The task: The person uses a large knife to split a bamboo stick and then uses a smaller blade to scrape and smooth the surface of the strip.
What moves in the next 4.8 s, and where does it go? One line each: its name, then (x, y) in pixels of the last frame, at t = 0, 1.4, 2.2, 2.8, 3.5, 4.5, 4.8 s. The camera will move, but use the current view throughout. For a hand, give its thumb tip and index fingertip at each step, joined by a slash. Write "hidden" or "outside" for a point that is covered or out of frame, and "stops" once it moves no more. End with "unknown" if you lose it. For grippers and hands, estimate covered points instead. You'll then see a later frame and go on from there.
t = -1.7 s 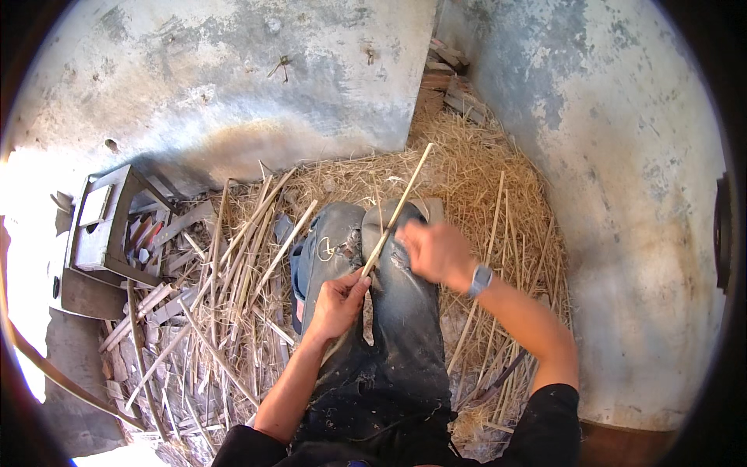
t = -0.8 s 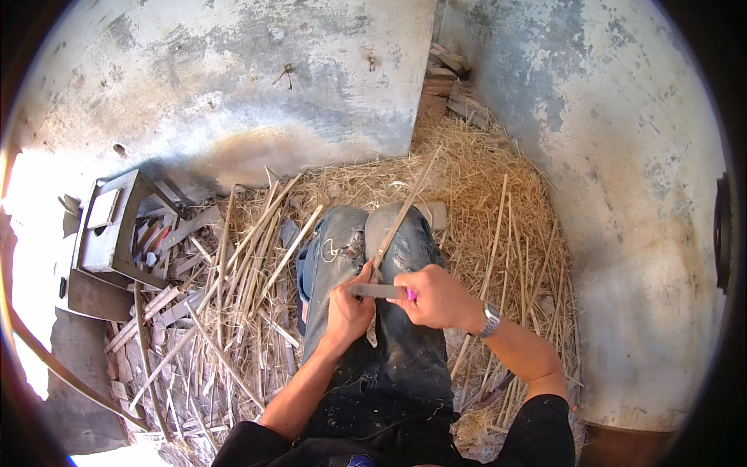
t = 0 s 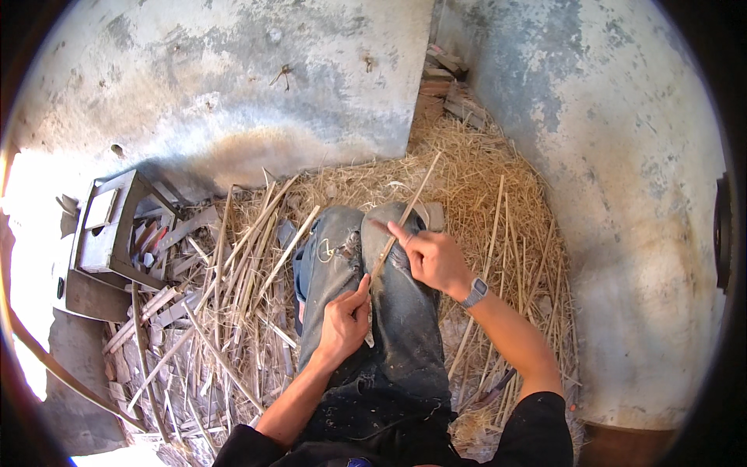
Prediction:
long thin bamboo strip: (378, 266) (390, 259) (391, 256) (409, 289) (394, 262) (393, 242) (394, 247)
small knife with pink handle: (394, 232) (400, 239) (400, 275) (482, 251) (599, 245) (507, 239) (463, 186)
left hand: (366, 301)/(367, 277) (377, 286)/(377, 267) (378, 288)/(377, 268) (379, 326)/(378, 293) (363, 314)/(363, 297) (357, 298)/(364, 292) (348, 312)/(347, 299)
right hand: (414, 235)/(398, 213) (408, 240)/(418, 251) (401, 281)/(420, 280) (469, 226)/(472, 236) (588, 250)/(585, 256) (503, 253)/(501, 241) (470, 199)/(470, 180)

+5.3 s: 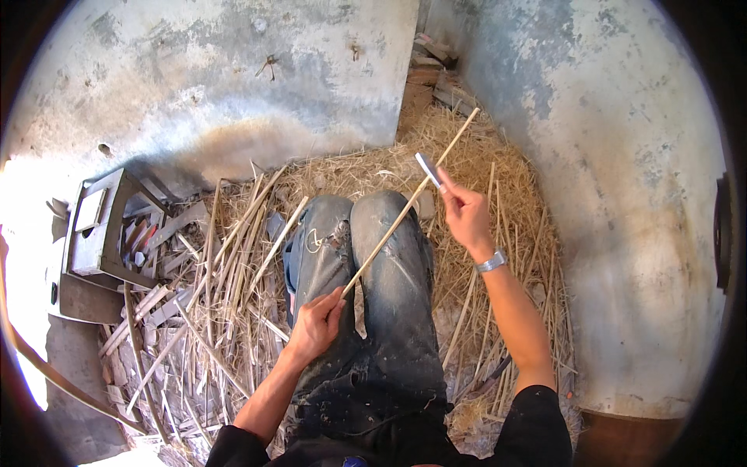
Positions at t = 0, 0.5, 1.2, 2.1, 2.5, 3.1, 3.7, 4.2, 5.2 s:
long thin bamboo strip: (385, 239) (384, 235) (385, 230) (390, 226) (391, 223) (394, 221) (394, 225) (393, 217) (410, 322)
small knife with pink handle: (435, 177) (384, 233) (384, 237) (399, 216) (376, 239) (426, 169) (419, 173) (374, 268) (447, 321)
left hand: (341, 304)/(341, 291) (347, 297)/(346, 284) (346, 291)/(349, 290) (358, 282)/(358, 266) (359, 284)/(357, 264) (359, 281)/(361, 264) (359, 288)/(360, 263) (357, 290)/(357, 268) (334, 386)/(334, 366)
right hand: (434, 203)/(427, 188) (407, 232)/(395, 226) (408, 238)/(406, 245) (415, 224)/(402, 206) (405, 234)/(392, 227) (423, 202)/(421, 212) (426, 202)/(417, 178) (400, 261)/(390, 257) (442, 290)/(439, 277)

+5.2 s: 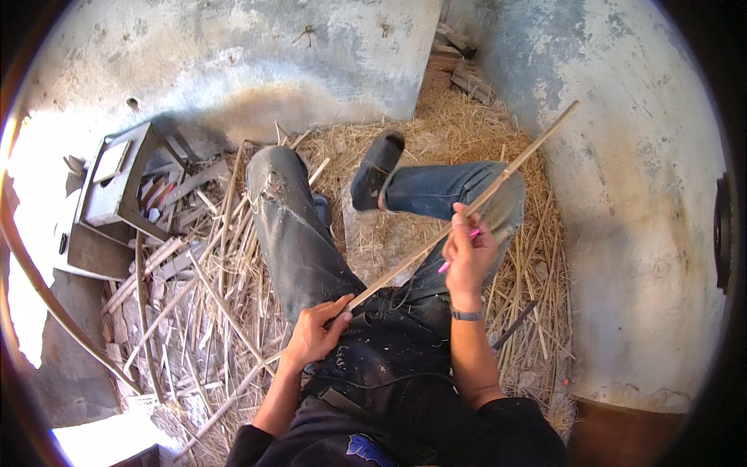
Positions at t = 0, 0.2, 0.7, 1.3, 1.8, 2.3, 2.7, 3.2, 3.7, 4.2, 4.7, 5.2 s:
long thin bamboo strip: (426, 249) (425, 235) (407, 222) (394, 230) (369, 222) (368, 220) (374, 220) (371, 219) (368, 218) (362, 222) stops
small knife with pink handle: (460, 248) (452, 233) (411, 253) (426, 222) (400, 201) (399, 171) (409, 172) (407, 169) (392, 173) (377, 200) (346, 245) (341, 257)
left hand: (347, 317)/(349, 296) (346, 310)/(345, 297) (351, 299)/(348, 289) (339, 300)/(337, 288) (328, 284)/(327, 269) (330, 275)/(328, 265) (331, 277)/(328, 266) (334, 275)/(331, 261) (335, 275)/(332, 261) (333, 276)/(330, 263) stops
right hand: (455, 217)/(453, 207) (434, 222)/(432, 222) (405, 254)/(415, 264) (408, 231)/(411, 236) (404, 215)/(404, 193) (398, 193)/(394, 171) (401, 198)/(394, 180) (401, 196)/(395, 180) (400, 195)/(392, 192) (390, 214)/(380, 199) (369, 242)/(351, 227) (368, 253)/(346, 242)

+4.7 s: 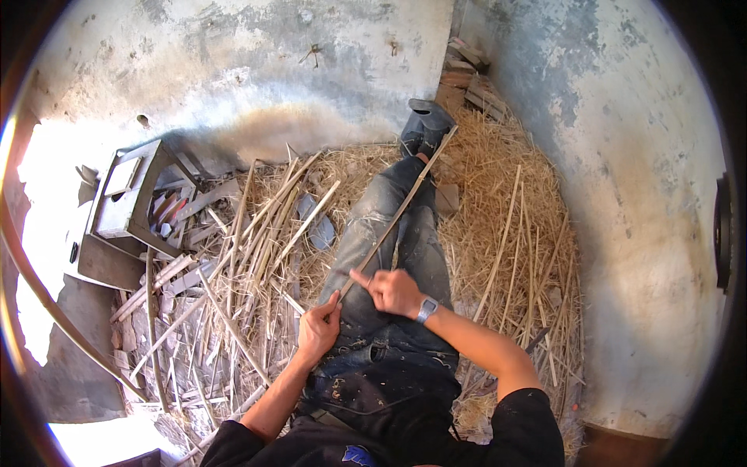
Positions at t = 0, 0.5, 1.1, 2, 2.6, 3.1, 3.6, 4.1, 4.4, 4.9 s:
long thin bamboo strip: (372, 252) (369, 252) (370, 249) (371, 248) (376, 243) (373, 247) (355, 132) (305, 100) (257, 240) (327, 304)
small knife with pink handle: (354, 276) (347, 288) (396, 210) (385, 240) (409, 189) (382, 225) (428, 236) (378, 269) (383, 284) (419, 237)
left hand: (337, 308)/(334, 294) (335, 305)/(332, 295) (334, 311)/(330, 298) (338, 304)/(335, 294) (341, 302)/(336, 290) (342, 301)/(336, 291) (314, 241)/(310, 235) (329, 200)/(325, 192) (341, 220)/(345, 214) (372, 261)/(378, 247)
right hand: (377, 273)/(358, 258) (375, 285)/(353, 274) (405, 227)/(391, 210) (400, 253)/(387, 248) (399, 223)/(391, 206) (392, 247)/(380, 226) (410, 252)/(409, 251) (372, 259)/(355, 261) (385, 252)/(359, 255) (399, 229)/(391, 229)

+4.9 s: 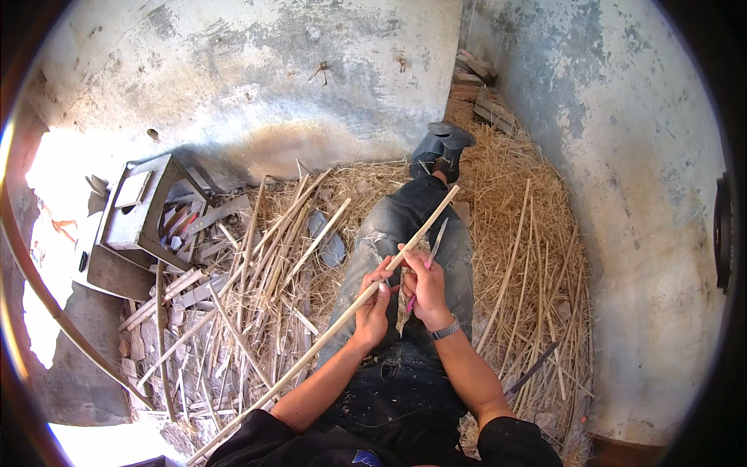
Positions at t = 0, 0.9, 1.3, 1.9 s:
long thin bamboo strip: (338, 325) (352, 299) (356, 302) (339, 327)
small knife with pink handle: (430, 259) (415, 246) (366, 291) (398, 260)
left hand: (383, 283)/(389, 269) (342, 324)/(338, 312) (349, 321)/(347, 309) (327, 344)/(324, 339)
right hand: (409, 252)/(402, 250) (412, 254)/(408, 257) (372, 294)/(390, 300) (392, 265)/(409, 279)

